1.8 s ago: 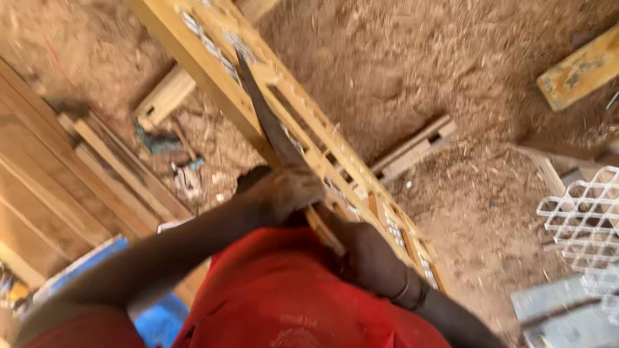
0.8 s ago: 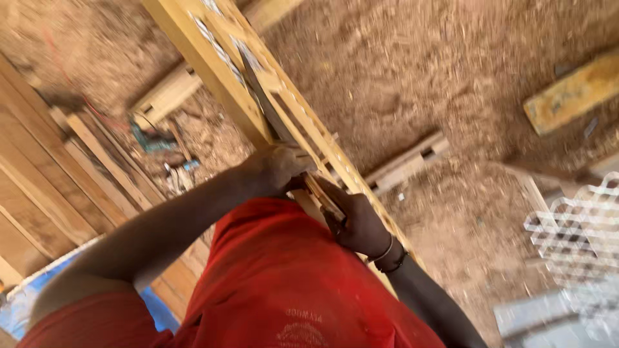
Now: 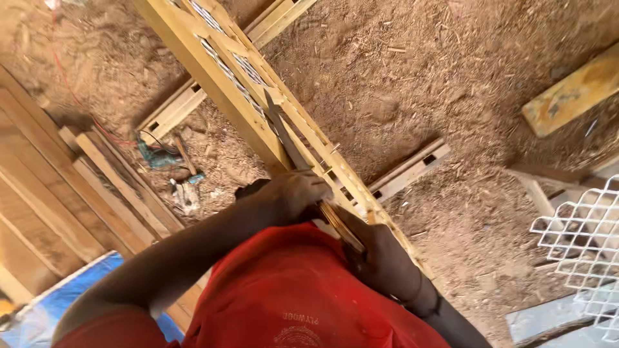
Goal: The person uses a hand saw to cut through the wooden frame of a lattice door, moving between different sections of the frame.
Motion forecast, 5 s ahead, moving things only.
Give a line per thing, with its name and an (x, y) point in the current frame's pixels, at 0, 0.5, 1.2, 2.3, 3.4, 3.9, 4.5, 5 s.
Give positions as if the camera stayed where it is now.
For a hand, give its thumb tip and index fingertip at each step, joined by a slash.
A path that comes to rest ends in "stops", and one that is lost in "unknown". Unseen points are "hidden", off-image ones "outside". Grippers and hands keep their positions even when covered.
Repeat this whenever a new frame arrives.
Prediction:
hand saw with wooden handle: (295, 159) (351, 148) (471, 76) outside (364, 53) (346, 26) (254, 30) (202, 77)
left hand: (315, 194)/(324, 190) (309, 136)/(307, 109) (429, 112)/(424, 115) (423, 94)/(413, 98) (359, 62)/(368, 67) (357, 65)/(359, 63) (309, 93)/(327, 71) (260, 34)/(288, 72)
right hand: (341, 239)/(330, 203) (420, 219)/(420, 202) (573, 288)/(536, 268) (552, 263)/(511, 241) (390, 243)/(409, 148) (392, 242)/(407, 145) (369, 240)/(395, 164) (330, 239)/(369, 173)

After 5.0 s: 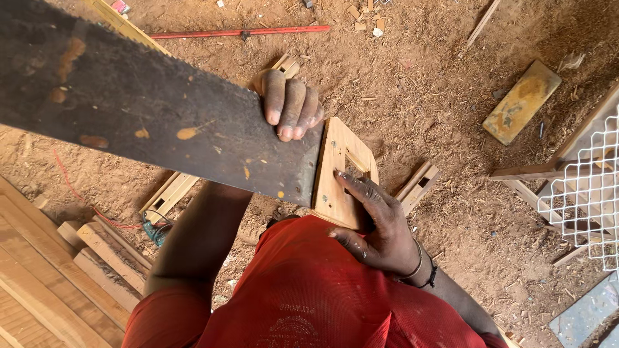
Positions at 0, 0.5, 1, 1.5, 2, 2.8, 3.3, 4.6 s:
hand saw with wooden handle: (218, 135) (254, 93) (337, 126) (370, 161) (365, 160) (379, 154) (365, 172) (232, 124)
wooden lattice door with wire mesh: (126, 27) (126, 27) (126, 27) (349, 168) (361, 164) (362, 168) (342, 163) (195, 144)
left hand: (248, 101)/(267, 120) (248, 85)/(258, 73) (326, 143)/(327, 142) (315, 185)/(317, 180) (300, 175)/(308, 172) (302, 172)/(310, 167) (304, 178)/(309, 176) (211, 167)/(213, 162)
right hand: (329, 238)/(340, 176) (337, 236)/(346, 179) (378, 210)/(377, 203) (393, 208)/(391, 191) (425, 195)/(425, 202) (416, 197)/(412, 183) (393, 212)/(392, 192) (244, 154)/(244, 136)

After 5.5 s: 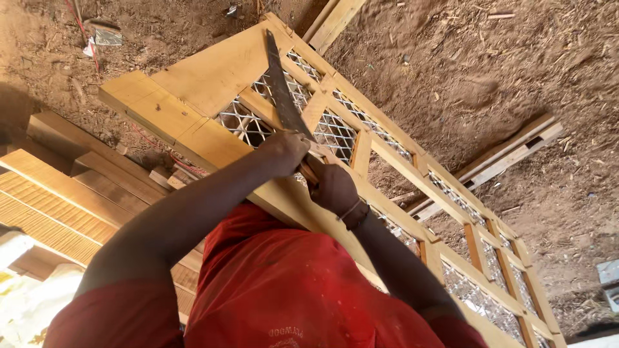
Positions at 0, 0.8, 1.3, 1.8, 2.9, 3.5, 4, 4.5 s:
hand saw with wooden handle: (289, 116) (283, 107) (289, 119) (281, 108) (294, 110) (291, 105) (290, 122) (322, 131)
left hand: (294, 160)/(302, 145) (282, 157)/(287, 149) (288, 146)/(295, 141) (287, 158)/(289, 148) (291, 143)/(293, 137) (290, 141)/(292, 138) (293, 158)/(295, 154) (309, 170)/(313, 163)
right hand: (312, 182)/(302, 157) (298, 179)/(295, 162) (295, 181)/(292, 155) (303, 178)/(301, 159) (306, 189)/(303, 161) (311, 183)/(308, 159) (313, 204)/(308, 172) (330, 205)/(328, 175)

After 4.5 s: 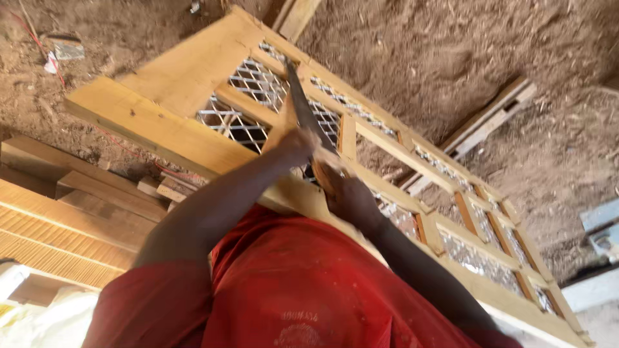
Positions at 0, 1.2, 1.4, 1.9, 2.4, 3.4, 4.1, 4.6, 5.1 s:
hand saw with wooden handle: (307, 121) (300, 139) (303, 148) (310, 119) (308, 117) (315, 117) (316, 132) (340, 127) (312, 89)
left hand: (300, 162)/(302, 154) (307, 166)/(312, 159) (307, 163)/(312, 156) (305, 152)/(312, 145) (303, 154)/(309, 148) (315, 162)/(318, 149) (326, 153)/(326, 151) (331, 150)/(336, 139) (303, 117)/(313, 111)
right hand: (324, 193)/(318, 164) (320, 203)/(314, 186) (328, 203)/(318, 191) (329, 198)/(328, 172) (328, 193)/(325, 169) (335, 195)/(328, 172) (341, 197)/(334, 175) (349, 201)/(346, 169) (317, 153)/(317, 121)

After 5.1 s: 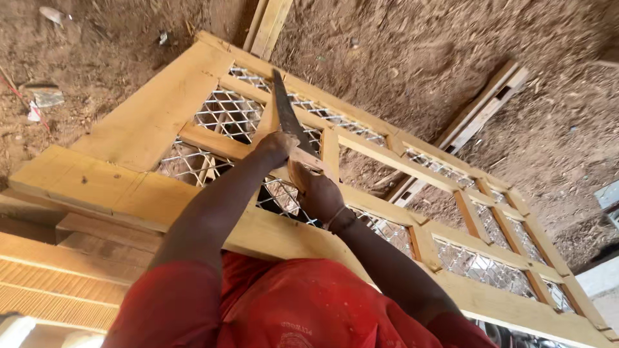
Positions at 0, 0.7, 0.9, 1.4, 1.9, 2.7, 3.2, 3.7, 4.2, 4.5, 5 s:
hand saw with wooden handle: (290, 124) (288, 114) (291, 126) (287, 112) (293, 121) (234, 103) (226, 84) (232, 95) (226, 89) (224, 80) (226, 85)
left hand: (287, 147)/(296, 139) (292, 151)/(299, 144) (292, 152)/(299, 143) (297, 153)/(302, 146) (305, 148)/(310, 141) (241, 128)/(242, 120) (244, 128)/(242, 118) (247, 121)/(245, 113) (249, 127)/(250, 119) (247, 124)/(251, 116) (245, 119)/(248, 107)
right hand: (302, 190)/(297, 159) (305, 183)/(297, 158) (306, 186)/(295, 158) (308, 188)/(303, 166) (315, 185)/(307, 165) (253, 164)/(255, 156) (250, 144)/(238, 122) (255, 156)/(243, 127) (264, 170)/(251, 143) (262, 163)/(246, 133) (255, 153)/(244, 134)

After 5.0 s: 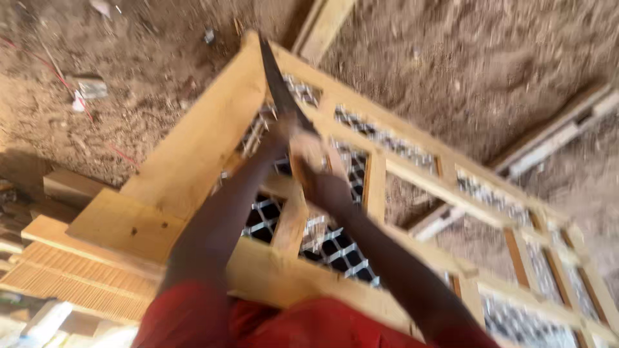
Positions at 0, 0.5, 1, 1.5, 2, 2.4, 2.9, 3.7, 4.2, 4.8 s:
hand saw with wooden handle: (285, 103) (289, 114) (283, 98) (307, 133) (299, 137) (299, 197) (447, 236) (435, 266) (402, 221) (398, 222)
wooden lattice door with wire mesh: (401, 208) (401, 208) (401, 208) (401, 208) (401, 208) (401, 208) (407, 230) (432, 239) (429, 228) (429, 228)
left hand: (296, 135)/(300, 122) (293, 139)/(303, 129) (302, 144)/(304, 130) (316, 164)/(319, 152) (304, 161)/(306, 156) (304, 218)/(315, 201) (309, 254)/(315, 231) (381, 293)/(409, 260) (386, 241)/(390, 230) (389, 238)/(392, 226)
right hand: (309, 183)/(302, 164) (310, 191)/(303, 161) (317, 197)/(307, 163) (328, 221)/(318, 187) (324, 241)/(315, 199) (350, 310)/(334, 269) (448, 299)/(451, 276) (423, 330)/(425, 302) (397, 308)/(401, 280) (408, 311)/(403, 288)

